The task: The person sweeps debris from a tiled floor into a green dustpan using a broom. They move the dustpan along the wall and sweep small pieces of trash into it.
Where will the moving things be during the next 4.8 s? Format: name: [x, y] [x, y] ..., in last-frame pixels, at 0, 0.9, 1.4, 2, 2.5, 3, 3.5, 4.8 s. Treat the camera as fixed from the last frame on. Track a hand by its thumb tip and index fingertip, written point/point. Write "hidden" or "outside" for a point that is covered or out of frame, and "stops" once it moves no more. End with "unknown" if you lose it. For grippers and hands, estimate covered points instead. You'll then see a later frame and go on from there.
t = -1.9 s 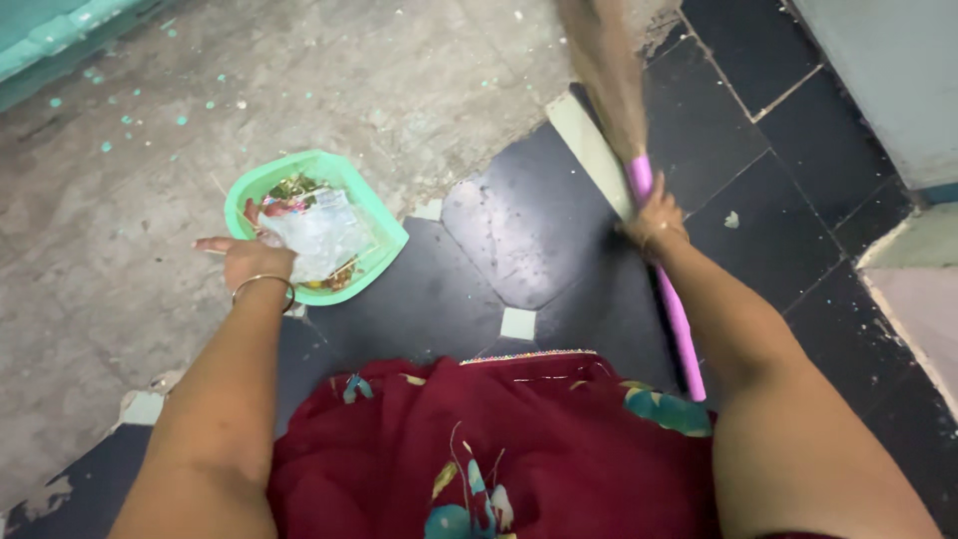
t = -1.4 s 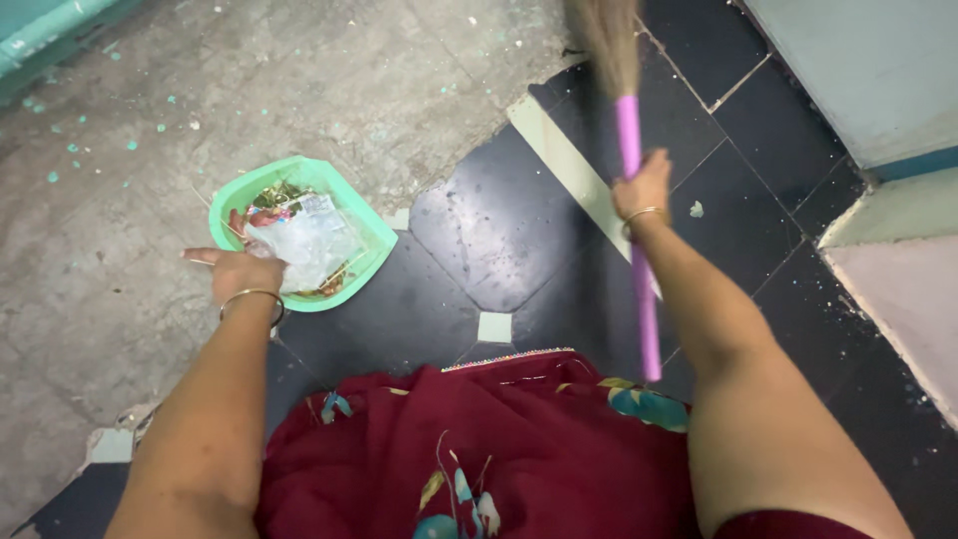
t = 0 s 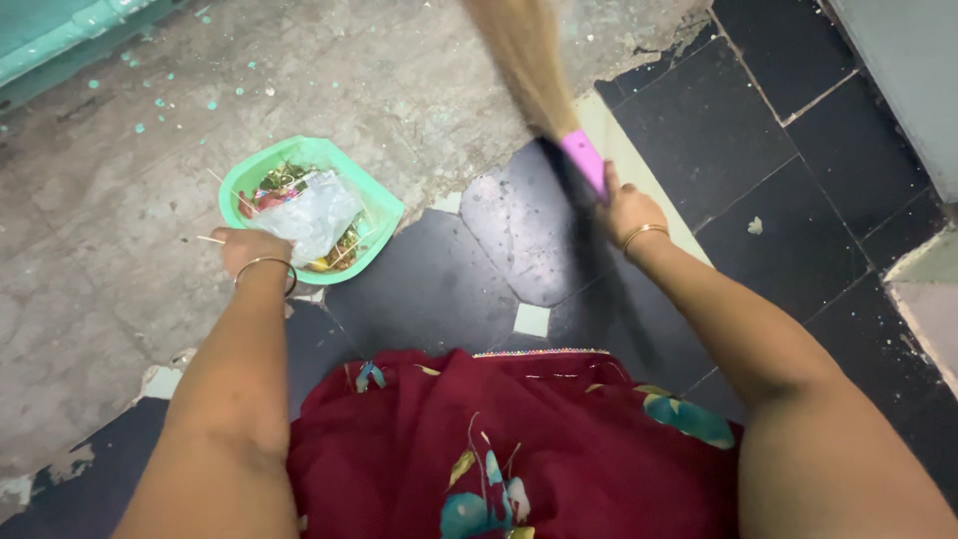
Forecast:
grass broom with pink handle: [575, 141] [586, 123] [504, 153] [613, 173] [506, 243] [589, 198] [610, 185] [622, 163]
green dustpan with trash: [308, 210] [301, 212] [280, 207] [296, 208] [300, 212] [319, 208] stops
left hand: [289, 239]/[220, 237] [271, 238]/[239, 241] [261, 242]/[225, 248] [251, 233]/[230, 238] [260, 236]/[236, 239] [293, 217]/[280, 208] [233, 84]/[241, 72] [290, 199]/[271, 206]
right hand: [600, 201]/[610, 157] [603, 197]/[626, 155] [563, 209]/[554, 161] [660, 232]/[676, 209] [560, 289]/[567, 273] [638, 245]/[653, 222] [660, 228]/[680, 210] [663, 216]/[680, 198]

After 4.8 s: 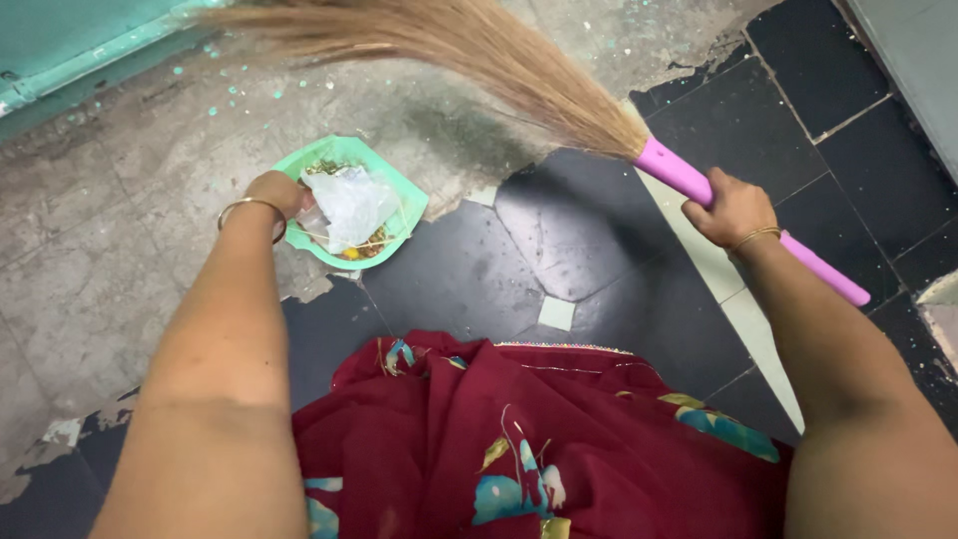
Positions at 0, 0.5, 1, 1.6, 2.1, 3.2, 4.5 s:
grass broom with pink handle: [647, 153] [639, 146] [669, 137] [580, 206] [713, 133] [613, 154] [652, 142]
left hand: [313, 195]/[294, 202] [307, 176]/[298, 160] [318, 168]/[315, 149] [383, 191]/[371, 141] [309, 182]/[264, 142] [294, 176]/[267, 156] [273, 212]/[274, 214]
right hand: [689, 205]/[706, 187] [684, 197]/[706, 185] [679, 195]/[711, 191] [616, 247]/[635, 232] [704, 183]/[731, 183] [671, 214]/[666, 166] [695, 197]/[709, 162]

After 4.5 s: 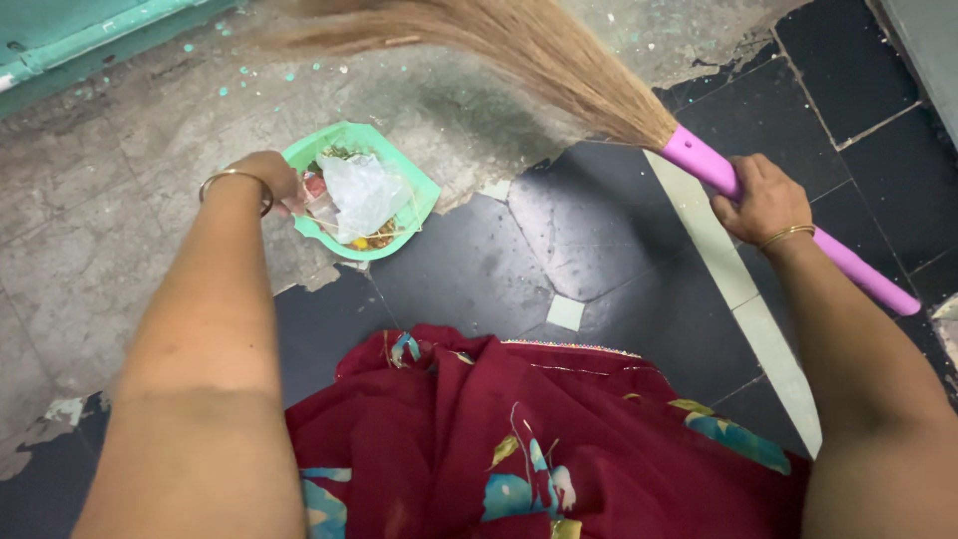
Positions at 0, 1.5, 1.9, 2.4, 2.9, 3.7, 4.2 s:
grass broom with pink handle: [674, 142] [744, 132] [570, 172] [815, 130] [721, 172] [720, 157] [720, 156]
left hand: [295, 206]/[296, 208] [360, 222]/[313, 181] [358, 232]/[277, 184] [351, 227]/[282, 182] [400, 190]/[341, 107] [435, 268]/[454, 220] [402, 264]/[413, 244]
right hand: [717, 197]/[731, 162] [741, 191]/[772, 186] [607, 221]/[624, 207] [802, 192]/[836, 190] [741, 238]/[755, 212] [741, 226]/[753, 199] [738, 222]/[752, 191]

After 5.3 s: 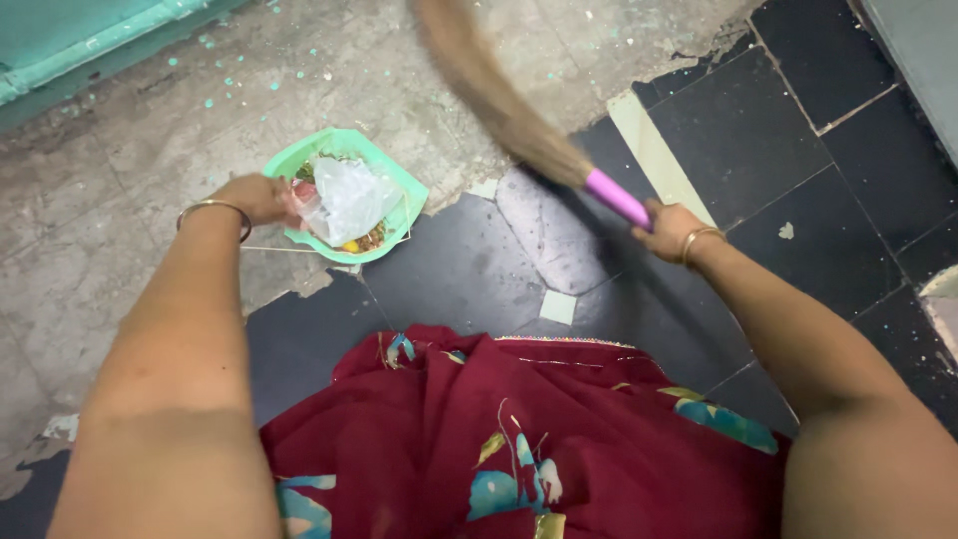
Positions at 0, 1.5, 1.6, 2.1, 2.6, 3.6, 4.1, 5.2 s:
grass broom with pink handle: [591, 178] [443, 169] [383, 164] [415, 82] [709, 111] [717, 202] [657, 140] [732, 108]
left hand: [304, 220]/[289, 209] [240, 323]/[226, 307] [254, 328]/[238, 311] [213, 386]/[188, 371] [186, 390]/[157, 375] [195, 365]/[163, 351] [192, 371]/[160, 361] [187, 289]/[166, 289]
right hand: [633, 229]/[647, 215] [516, 210]/[509, 198] [454, 198]/[452, 190] [483, 98]/[474, 88] [721, 178]/[743, 172] [689, 236]/[659, 250] [656, 186]/[639, 213] [728, 140]/[752, 137]

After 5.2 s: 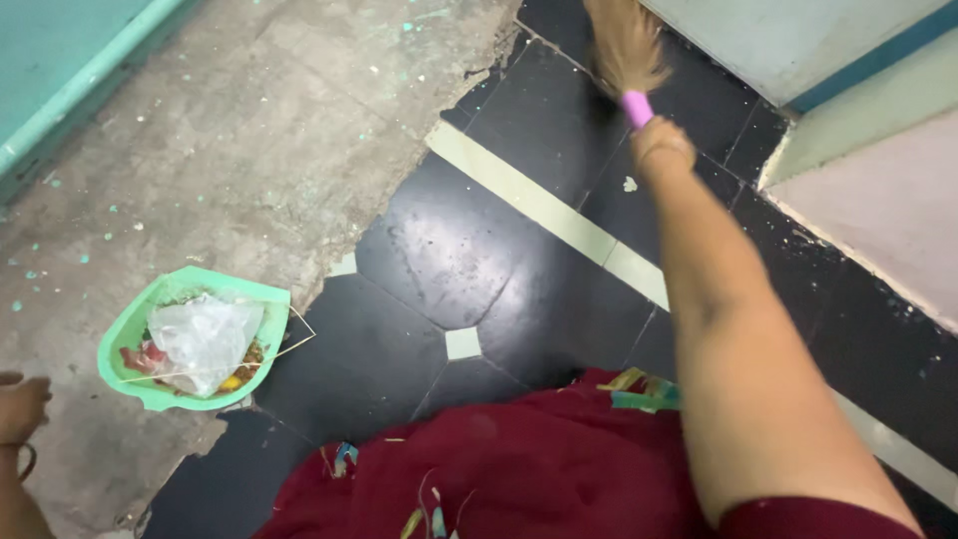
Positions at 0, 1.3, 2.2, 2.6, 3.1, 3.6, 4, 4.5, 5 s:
grass broom with pink handle: [633, 99] [508, 129] [450, 135] [482, 148] [451, 183] [465, 163] [419, 227] [444, 195] [450, 178]
green dustpan with trash: [195, 338] [195, 338] [195, 338] [140, 257] [182, 245] [216, 235] [210, 234] [212, 233] [206, 238]
left hand: [68, 370]/[46, 372] [115, 333]/[108, 342] [122, 280]/[101, 298] [181, 270]/[156, 295] [197, 275]/[185, 279] [201, 275]/[199, 277] [205, 265]/[201, 279] [201, 264]/[201, 266] [181, 266]/[178, 276]
right hand: [633, 133]/[658, 126] [554, 208]/[557, 160] [482, 198]/[498, 163] [521, 216]/[531, 195] [491, 240]/[499, 206] [497, 223]/[510, 199] [463, 270]/[473, 250] [483, 246]/[496, 227] [493, 232]/[502, 203]

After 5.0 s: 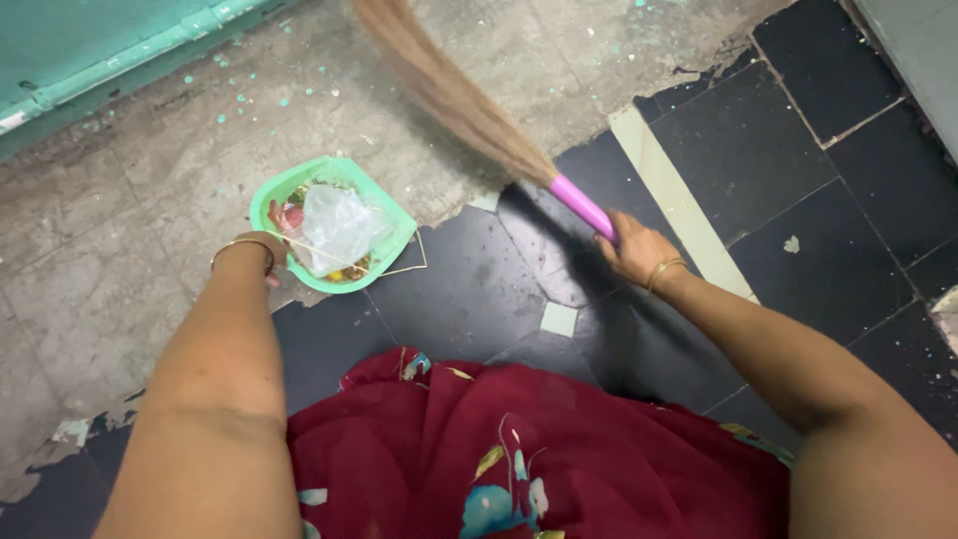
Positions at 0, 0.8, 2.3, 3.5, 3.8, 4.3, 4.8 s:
grass broom with pink handle: [557, 183] [527, 160] [514, 258] [522, 206] [508, 224] [642, 192] [698, 156]
green dustpan with trash: [331, 223] [327, 219] [335, 224] [348, 231] stops
left hand: [282, 254]/[276, 264] [275, 252]/[283, 254] [290, 261]/[294, 263] [350, 172]/[332, 170] [324, 134]/[339, 126] [289, 136]/[300, 122] [297, 186]/[293, 163]
right hand: [598, 239]/[606, 211] [555, 212]/[567, 188] [554, 309]/[553, 285] [557, 257]/[566, 232] [550, 270]/[555, 249] [699, 210]/[695, 194] [764, 185]/[769, 164]

